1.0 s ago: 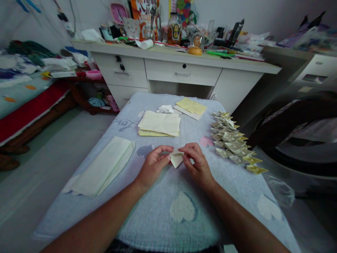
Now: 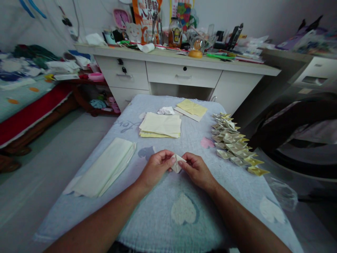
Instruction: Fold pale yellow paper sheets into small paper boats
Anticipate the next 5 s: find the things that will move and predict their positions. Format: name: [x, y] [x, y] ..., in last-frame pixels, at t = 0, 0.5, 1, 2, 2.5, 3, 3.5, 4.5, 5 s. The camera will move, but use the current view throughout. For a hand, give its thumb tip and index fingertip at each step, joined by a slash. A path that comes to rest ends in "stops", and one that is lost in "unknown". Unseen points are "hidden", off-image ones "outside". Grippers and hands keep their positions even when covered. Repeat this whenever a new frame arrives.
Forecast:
small folded pale yellow paper: [177, 163] [177, 163] [175, 163] [173, 166] [175, 167] [173, 169] stops
left hand: [177, 159]/[177, 159] [177, 158]/[177, 158] [175, 157]/[176, 159] [173, 156]/[172, 160] [174, 158]/[174, 156] [170, 167]/[173, 166] [170, 170]/[172, 171] [166, 169]/[166, 171] [167, 168]/[166, 171]
right hand: [179, 162]/[181, 167] [175, 168]/[177, 171] [172, 171]/[176, 156] [185, 175]/[177, 162] [183, 173]/[173, 165] [182, 172]/[172, 168] [181, 172]/[176, 171] [180, 168]/[179, 169] [179, 166]/[178, 168]

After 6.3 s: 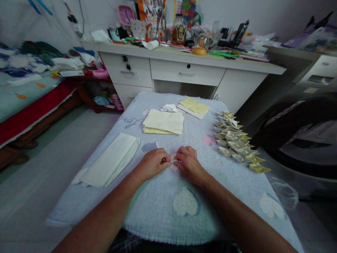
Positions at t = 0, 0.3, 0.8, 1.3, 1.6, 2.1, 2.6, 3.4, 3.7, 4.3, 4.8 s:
left hand: [169, 163]/[167, 166] [169, 162]/[168, 166] [168, 161]/[167, 166] [168, 160]/[167, 165] [169, 160]/[168, 164] [168, 159]/[168, 163] [170, 156]/[170, 156] [166, 160]/[167, 162] [175, 160]/[169, 155] [173, 160]/[170, 156] [175, 160]/[177, 153]
right hand: [175, 163]/[175, 163] [176, 163]/[175, 162] [177, 161]/[177, 160] [178, 159]/[179, 161] [178, 158]/[180, 161] [177, 158]/[180, 161] [177, 159]/[181, 162] [177, 158]/[181, 161] [178, 158]/[181, 161] [180, 159]/[183, 160] [180, 160]/[182, 157]

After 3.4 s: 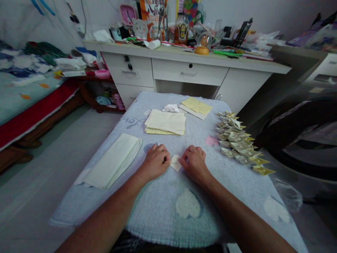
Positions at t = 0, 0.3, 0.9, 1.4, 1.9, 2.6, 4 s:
left hand: [168, 160]/[169, 163] [177, 161]/[171, 156] [175, 161]/[172, 157] [177, 161]/[179, 154] [179, 157]/[179, 156] [179, 159]/[178, 157] [178, 161]/[179, 160]
right hand: [180, 159]/[183, 162] [180, 159]/[183, 162] [183, 160]/[185, 161] [182, 161]/[184, 157] [182, 158]/[182, 161] [183, 159]/[184, 162] [185, 163]/[186, 166]

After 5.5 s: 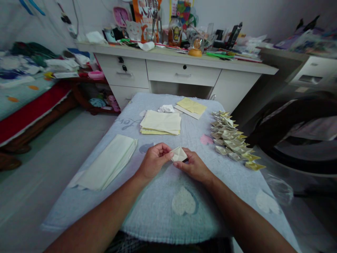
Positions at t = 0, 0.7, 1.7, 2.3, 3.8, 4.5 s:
small folded pale yellow paper: [179, 155] [179, 154] [177, 161] stops
left hand: [175, 154]/[171, 154] [177, 157]/[174, 158] [172, 162]/[176, 163] [172, 163]/[173, 166] [169, 162]/[169, 161] [171, 162]/[169, 161]
right hand: [174, 164]/[176, 163] [176, 159]/[179, 161] [183, 162]/[177, 162] [181, 163]/[181, 164] [178, 160]/[182, 162] [175, 160]/[182, 159]

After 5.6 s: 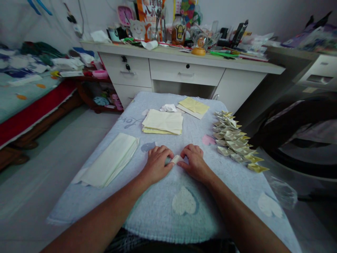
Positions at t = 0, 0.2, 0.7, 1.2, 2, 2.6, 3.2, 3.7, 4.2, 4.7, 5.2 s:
small folded pale yellow paper: [177, 160] [177, 160] [180, 159] [179, 158] [178, 156] [179, 157] [180, 156] [181, 155] [182, 155] [177, 156] [177, 154]
left hand: [172, 163]/[172, 159] [175, 164]/[173, 160] [178, 161]/[175, 163] [176, 161]/[174, 163] [176, 158]/[174, 162] [176, 161]/[177, 160] [177, 162]/[179, 157] [180, 162]/[177, 155] [181, 162]/[178, 155] [177, 158]/[176, 152] [178, 160]/[176, 150]
right hand: [178, 162]/[181, 159] [178, 162]/[181, 160] [179, 160]/[182, 164] [179, 160]/[183, 166] [183, 159]/[187, 166] [180, 161]/[182, 166] [183, 158]/[189, 164] [179, 158]/[183, 160] [180, 159]/[184, 161] [182, 160]/[180, 159] [183, 160]/[182, 152]

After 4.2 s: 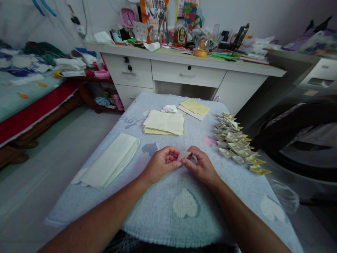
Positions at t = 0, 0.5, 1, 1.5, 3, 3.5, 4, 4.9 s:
small folded pale yellow paper: [184, 156] [178, 158] [179, 155] [180, 158] [178, 163] stops
left hand: [182, 163]/[179, 156] [178, 159]/[178, 153] [180, 161]/[177, 151] [181, 163]/[179, 157] [177, 161]/[177, 162] [174, 164]/[178, 164] [175, 168]/[177, 165] [174, 167]/[177, 165]
right hand: [182, 160]/[185, 162] [184, 161]/[182, 160] [184, 162]/[183, 154] [180, 160]/[182, 162] [179, 162]/[183, 166] [181, 164]/[180, 164] [179, 169]/[177, 166] [180, 167]/[178, 171]

